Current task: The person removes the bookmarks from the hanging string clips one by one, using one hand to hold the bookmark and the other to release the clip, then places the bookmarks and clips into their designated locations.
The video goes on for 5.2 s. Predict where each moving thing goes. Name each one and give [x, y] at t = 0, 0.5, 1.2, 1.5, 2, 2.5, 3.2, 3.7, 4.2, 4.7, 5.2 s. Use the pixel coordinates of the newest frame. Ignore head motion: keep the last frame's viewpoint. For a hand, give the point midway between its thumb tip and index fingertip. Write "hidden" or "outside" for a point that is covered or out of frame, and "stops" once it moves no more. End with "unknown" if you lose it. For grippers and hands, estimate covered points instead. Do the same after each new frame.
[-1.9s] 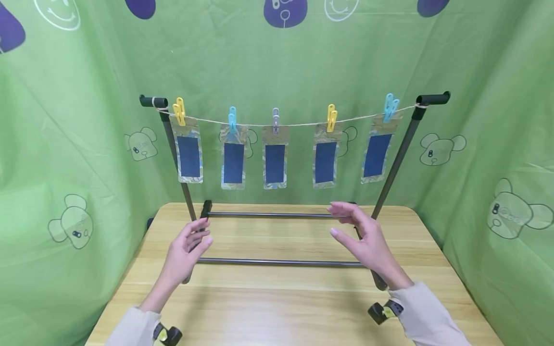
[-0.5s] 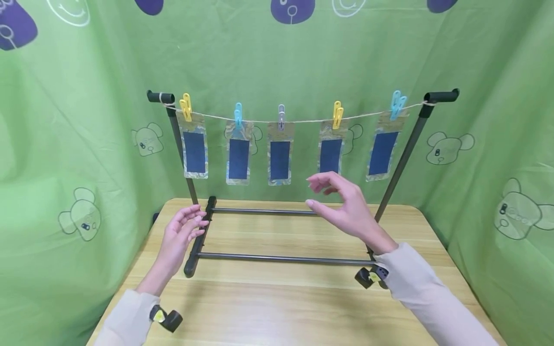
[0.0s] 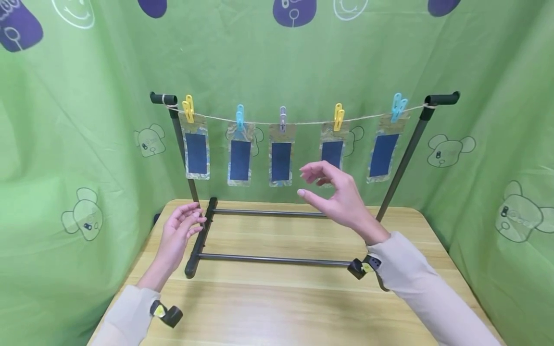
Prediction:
left hand: [213, 208] [210, 204] [208, 198] [206, 197] [208, 196] [207, 195] [205, 192] [201, 189] [202, 187] [202, 184] [201, 181]
right hand: [314, 183] [304, 173] [289, 162] [280, 158] [269, 154] [258, 149] [240, 137] [230, 132] [224, 123] [215, 116] [212, 110]

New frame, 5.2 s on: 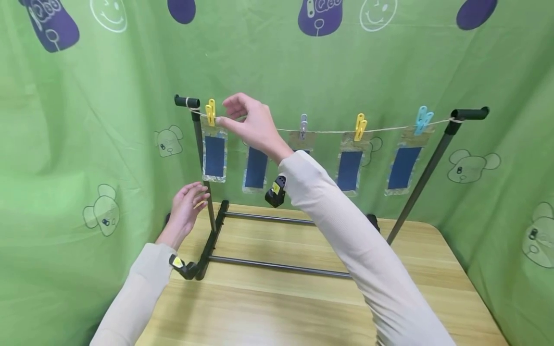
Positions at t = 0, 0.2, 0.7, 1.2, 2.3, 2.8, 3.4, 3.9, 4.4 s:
right hand: [235, 114] [232, 114] [229, 109] [230, 107] [229, 107] stops

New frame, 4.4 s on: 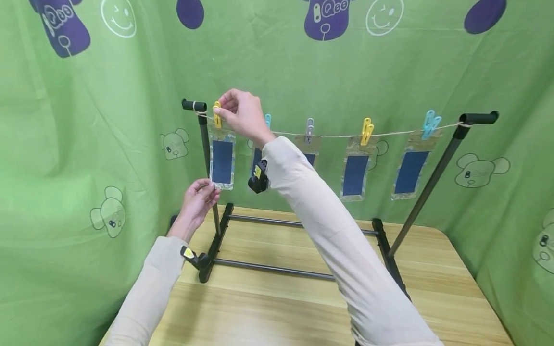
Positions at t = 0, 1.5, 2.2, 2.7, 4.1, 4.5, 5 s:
yellow plastic clothespin: [217, 115] [222, 108] [227, 108] [231, 110] [250, 120] [254, 124] [259, 130]
left hand: [228, 183] [228, 185] [226, 187] [225, 187] [223, 194] stops
right hand: [232, 109] [237, 103] [242, 101] [245, 103] [262, 111] [266, 114] [273, 120]

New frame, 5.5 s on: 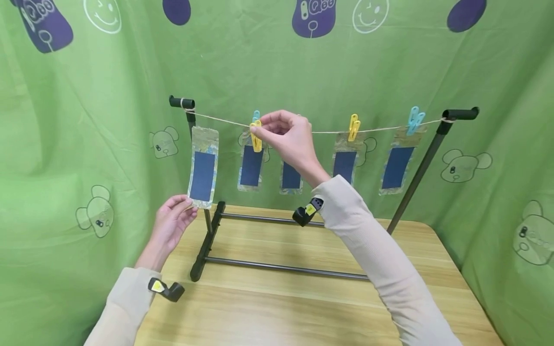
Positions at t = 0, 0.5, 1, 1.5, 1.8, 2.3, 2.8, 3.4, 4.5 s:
blue bookmark in clear patterned sleeve: [203, 169] [200, 173] [198, 177] [195, 182] [196, 185] [196, 187] [192, 193] [190, 198] [181, 209]
yellow plastic clothespin: [256, 136] [269, 144] [280, 159] [294, 170] [301, 181] [315, 190] [329, 203] [348, 212] [372, 227]
left hand: [206, 199] [202, 203] [200, 208] [197, 212] [197, 215] [197, 217] [194, 223] [190, 227] [184, 236]
right hand: [271, 127] [285, 135] [295, 149] [308, 162] [316, 171] [331, 181] [345, 193] [365, 201] [388, 217]

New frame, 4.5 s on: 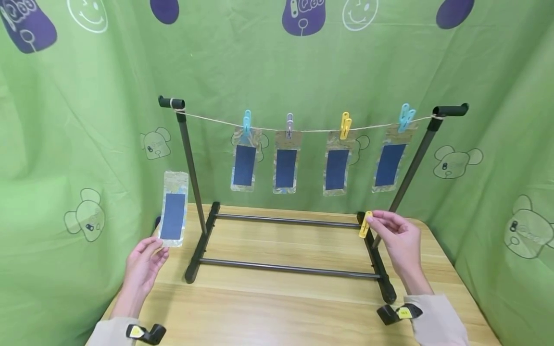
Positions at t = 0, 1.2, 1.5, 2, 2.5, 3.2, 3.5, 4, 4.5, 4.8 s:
blue bookmark in clear patterned sleeve: [173, 210] [173, 219] [173, 221] [172, 223] [173, 227] [174, 233] [175, 235] [177, 239] stops
yellow plastic clothespin: [365, 225] [382, 240] [389, 243] [395, 248] [398, 251] [401, 256] [403, 260] [405, 264] [406, 267] [407, 270]
left hand: [176, 239] [177, 245] [177, 247] [176, 249] [176, 251] [174, 255] [174, 257] stops
right hand: [381, 215] [398, 230] [403, 234] [409, 237] [412, 240] [415, 245] [416, 248] [416, 252] [418, 256] [419, 259]

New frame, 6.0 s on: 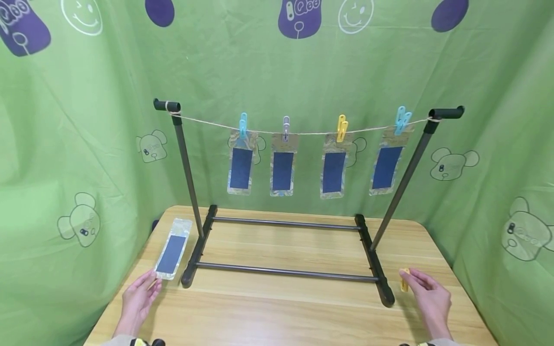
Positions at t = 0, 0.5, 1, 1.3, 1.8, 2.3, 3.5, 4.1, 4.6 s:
blue bookmark in clear patterned sleeve: [173, 249] [174, 251] [173, 251] [173, 253] [172, 259] [170, 261] stops
yellow plastic clothespin: [405, 281] [406, 285] [405, 288] [405, 289] [406, 295] [407, 298] stops
left hand: [170, 270] [171, 272] [173, 273] [174, 275] [172, 278] [170, 280] stops
right hand: [416, 269] [417, 273] [416, 276] [415, 279] [417, 282] [417, 286] stops

